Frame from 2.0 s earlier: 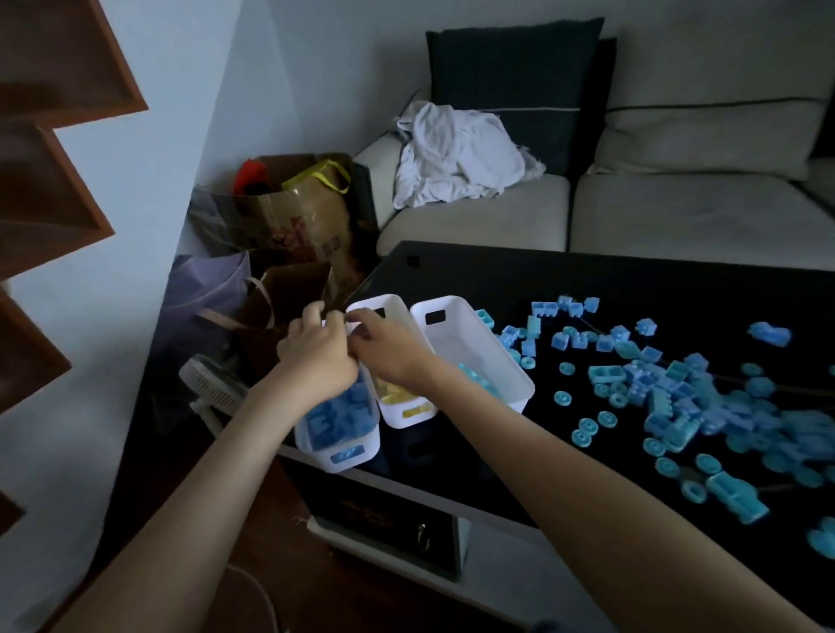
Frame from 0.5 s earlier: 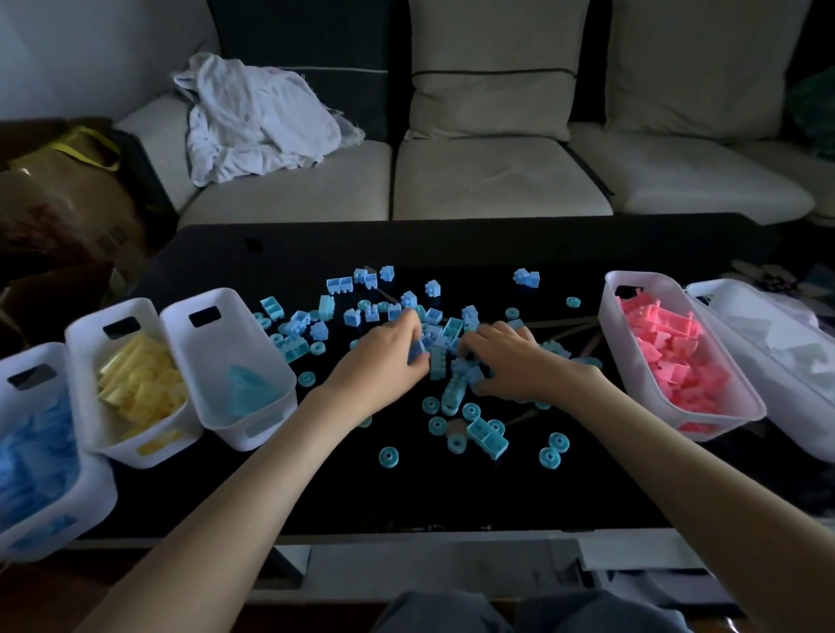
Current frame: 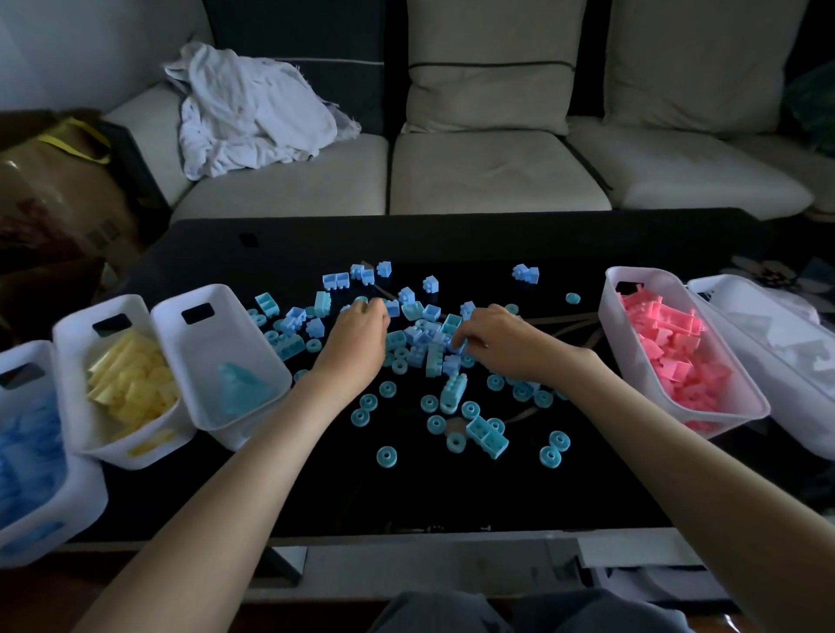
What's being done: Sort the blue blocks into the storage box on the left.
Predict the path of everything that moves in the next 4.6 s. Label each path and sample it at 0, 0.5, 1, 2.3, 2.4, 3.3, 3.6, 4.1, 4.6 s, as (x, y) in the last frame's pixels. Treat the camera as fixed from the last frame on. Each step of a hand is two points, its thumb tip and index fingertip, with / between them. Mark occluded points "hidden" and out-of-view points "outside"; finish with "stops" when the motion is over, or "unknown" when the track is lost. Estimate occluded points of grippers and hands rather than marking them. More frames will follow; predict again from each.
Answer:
bunch of blue blocks: (412, 349) (411, 354) (398, 346) outside (13, 414) hidden hidden hidden hidden
bunch of blue blocks: (463, 352) (450, 365) (455, 358) (27, 432) hidden hidden hidden hidden hidden
small blue block: (295, 317) (295, 317) (295, 317) (295, 317) (295, 317) (298, 313) (298, 311) (283, 285) outside
small blue block: (314, 328) (314, 328) (314, 328) (314, 328) (314, 328) (314, 328) (314, 328) (316, 332) (162, 326)
left hand: (381, 313)/(382, 325) (416, 356)/(419, 338) (411, 354)/(395, 345) outside outside/(18, 378) (306, 320)/(295, 291) (297, 322)/(298, 308) (282, 290)/(285, 281) (18, 368)/(10, 345)
right hand: (464, 337)/(449, 343) (438, 367)/(441, 356) (455, 355)/(452, 349) (28, 438)/(5, 401) (60, 420)/(34, 385) (340, 316)/(329, 306) (331, 322)/(335, 316) (317, 324)/(311, 327) (161, 326)/(164, 321)

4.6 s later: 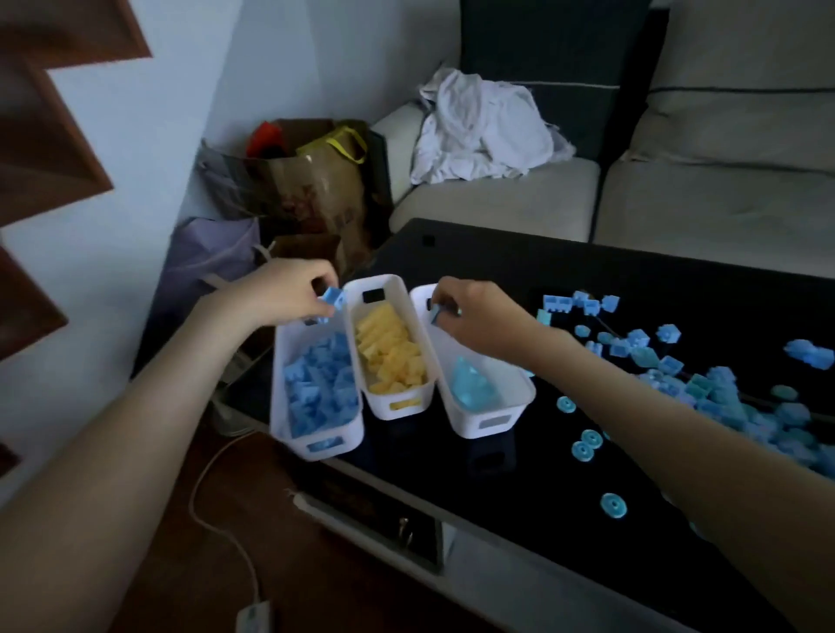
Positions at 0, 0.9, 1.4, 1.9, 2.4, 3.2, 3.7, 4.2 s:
long blue block: (557, 303) (557, 303) (557, 303) (566, 304) (569, 309) (549, 323) (489, 330) (410, 314)
bunch of blue blocks: (588, 303) (588, 303) (588, 303) (580, 304) (598, 291) (585, 345) (550, 327) (469, 334)
left hand: (337, 315)/(335, 297) (378, 299)/(377, 265) (544, 271)/(565, 245) (550, 307)/(543, 302) (570, 298)/(560, 298) (555, 301)/(566, 318) (491, 308)/(506, 321) (405, 291)/(412, 303)
right hand: (437, 311)/(435, 306) (382, 316)/(390, 331) (601, 275)/(617, 260) (577, 312)/(570, 291) (598, 294)/(594, 285) (564, 322)/(546, 332) (555, 311)/(522, 327) (452, 315)/(441, 330)

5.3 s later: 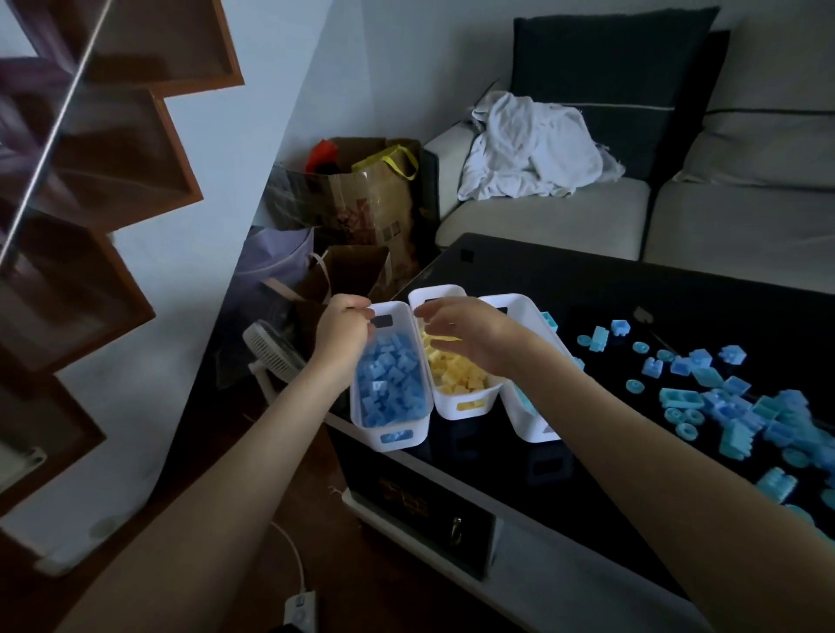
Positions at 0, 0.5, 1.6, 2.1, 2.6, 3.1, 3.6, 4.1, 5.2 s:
bunch of blue blocks: (652, 367) (652, 367) (652, 367) (677, 360) (667, 323) (645, 348) (501, 312) (371, 338) hidden
bunch of blue blocks: (732, 354) (732, 354) (732, 354) (702, 357) (713, 341) (735, 346) (541, 322) (387, 324) hidden
left hand: (362, 310)/(369, 301) (579, 283)/(590, 292) (669, 337)/(647, 329) (698, 365)/(671, 356) (676, 318)/(661, 330) (666, 344)/(690, 335) (506, 311)/(521, 303) (372, 329)/(378, 332) (670, 340)/(693, 325)
right hand: (432, 324)/(412, 315) (635, 331)/(614, 320) (739, 333)/(738, 314) (705, 343)/(692, 339) (706, 336)/(701, 332) (734, 325)/(709, 326) (532, 302)/(529, 306) (384, 314)/(390, 308) (704, 372)/(680, 368)

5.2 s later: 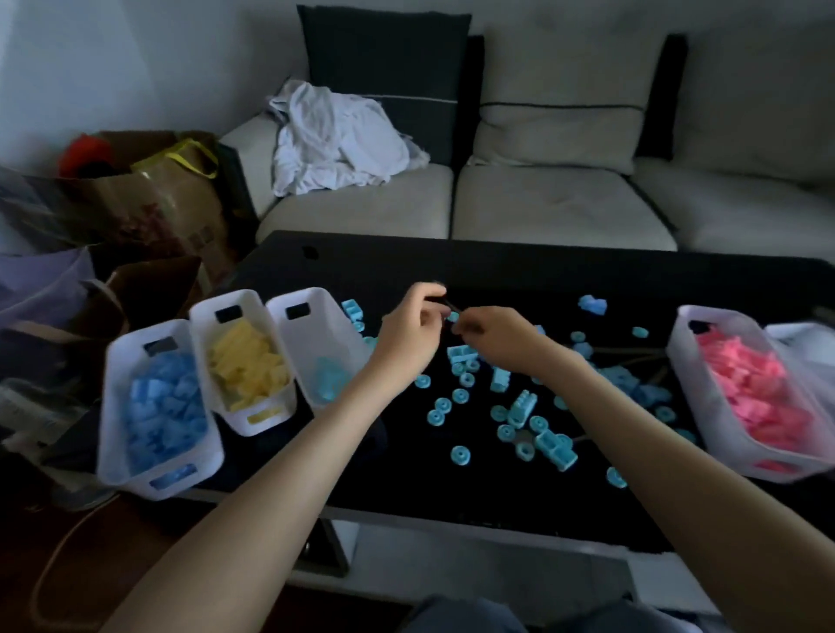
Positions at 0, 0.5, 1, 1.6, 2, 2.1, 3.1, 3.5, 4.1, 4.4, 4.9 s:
bunch of blue blocks: hidden (491, 344) (476, 340) (458, 336) (452, 345) (459, 348) (455, 334) (465, 341) hidden hidden hidden
left hand: (430, 307)/(446, 290) (486, 345)/(497, 331) (487, 329)/(488, 325) (460, 319)/(474, 328) (463, 332)/(468, 333) (469, 335)/(476, 337) (458, 316)/(462, 326) (470, 319)/(470, 331) (502, 341)/(496, 345) (525, 363)/(514, 356) (517, 355)/(512, 354)
right hand: (465, 328)/(452, 328) (528, 357)/(499, 338) (518, 363)/(519, 352) (491, 347)/(475, 339) (490, 336)/(479, 339) (491, 333)/(480, 334) (493, 345)/(474, 341) (496, 333)/(489, 318) (544, 322)/(530, 314) (517, 328)/(504, 319) (531, 326)/(528, 324)

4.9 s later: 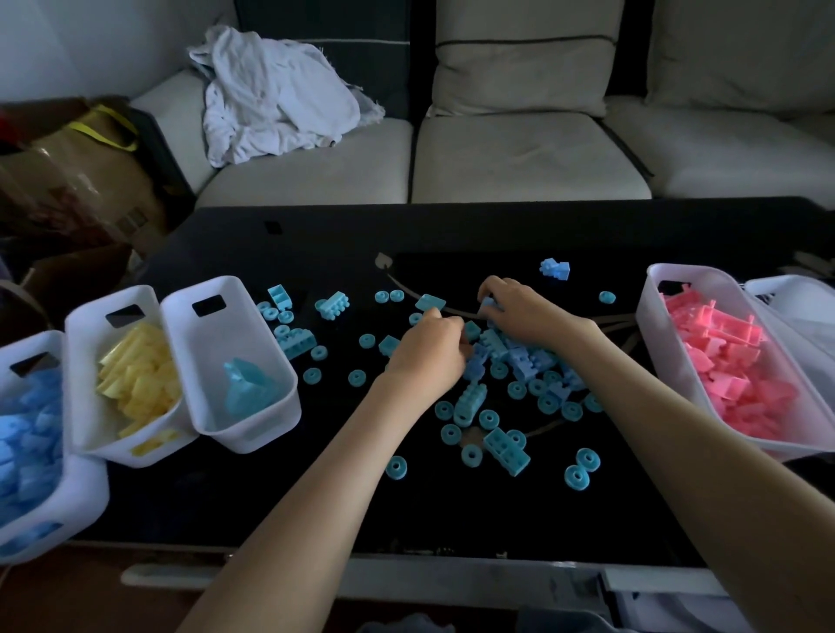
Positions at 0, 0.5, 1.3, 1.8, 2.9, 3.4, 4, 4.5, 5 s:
bunch of blue blocks: hidden (410, 311) outside outside hidden hidden hidden hidden hidden
bunch of blue blocks: (488, 305) (459, 275) (4, 425) hidden hidden hidden hidden hidden hidden
bunch of blue blocks: hidden hidden hidden hidden (471, 374) (476, 357) (471, 361) (482, 346) (462, 333)
bunch of blue blocks: hidden hidden hidden hidden (545, 370) (556, 380) (564, 352) (506, 359) (505, 363)
left hand: (462, 338)/(458, 336) (430, 301)/(429, 308) outside outside (436, 374)/(468, 344) (457, 362)/(454, 359) (468, 360)/(471, 345) (487, 352)/(473, 342) (462, 328)/(454, 332)
right hand: (480, 302)/(478, 298) (458, 269)/(454, 263) (42, 432)/outside (35, 464)/outside (555, 371)/(534, 358) (560, 391)/(540, 374) (559, 340)/(570, 362) (507, 373)/(502, 337) (508, 370)/(497, 355)

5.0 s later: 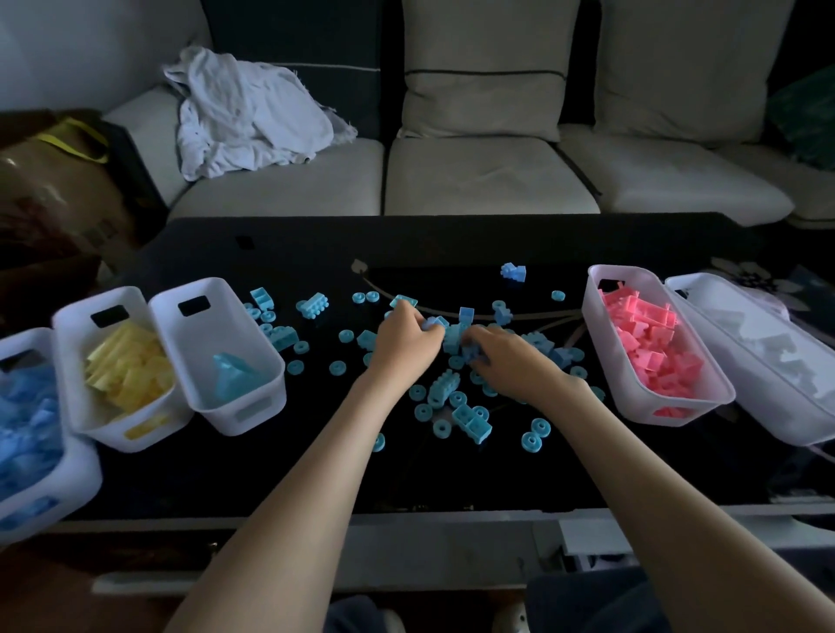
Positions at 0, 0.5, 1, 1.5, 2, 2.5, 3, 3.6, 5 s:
bunch of blue blocks: (432, 324) (429, 335) (219, 328) outside outside hidden hidden hidden hidden
bunch of blue blocks: (471, 351) (477, 338) (356, 302) outside hidden hidden hidden hidden hidden
bunch of blue blocks: hidden hidden hidden hidden hidden hidden (537, 348) (524, 354) (512, 347)
small blue block: hidden hidden hidden hidden hidden hidden hidden (482, 356) (470, 343)
left hand: (432, 319)/(425, 323) (430, 333)/(421, 331) (215, 318)/(203, 313) outside outside (253, 323)/(266, 317) (469, 340)/(493, 316) (470, 349)/(474, 339) (475, 342)/(469, 328)
right hand: (474, 356)/(464, 345) (483, 345)/(481, 352) (360, 305)/(363, 306) outside outside (266, 380)/(269, 345) (559, 363)/(545, 325) (521, 364)/(530, 348) (505, 356)/(504, 337)

